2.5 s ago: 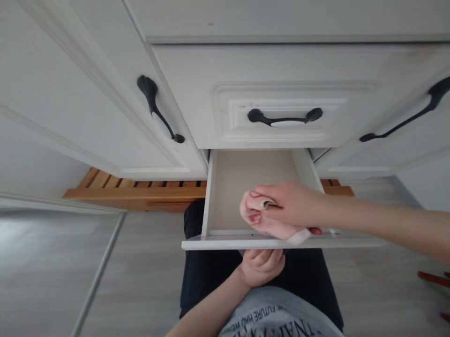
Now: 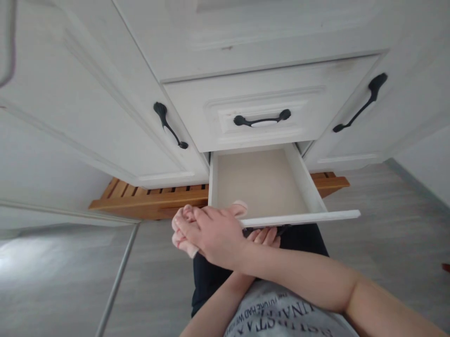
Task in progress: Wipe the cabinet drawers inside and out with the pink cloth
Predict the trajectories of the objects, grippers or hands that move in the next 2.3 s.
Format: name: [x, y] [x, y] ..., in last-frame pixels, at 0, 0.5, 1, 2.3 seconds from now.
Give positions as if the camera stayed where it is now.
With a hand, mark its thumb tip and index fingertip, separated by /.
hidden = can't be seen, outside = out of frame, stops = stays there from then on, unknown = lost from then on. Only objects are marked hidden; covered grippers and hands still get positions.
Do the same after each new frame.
pink cloth: [186, 232] [258, 224] hidden [275, 158]
white drawer with black handle: [260, 187] [250, 189] [253, 187] [256, 161]
left hand: [271, 247]/[275, 238] [272, 240]/[278, 236] [275, 237]/[281, 233] [259, 180]/[264, 172]
right hand: [187, 240]/[178, 218] [263, 226]/[255, 213] unknown

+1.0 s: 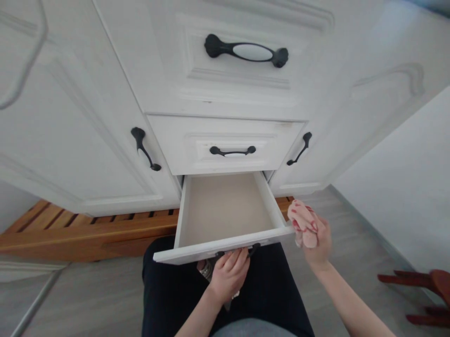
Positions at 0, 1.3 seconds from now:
white drawer with black handle: [225, 212] [229, 186]
left hand: [245, 265]/[250, 260] [231, 204]/[236, 197]

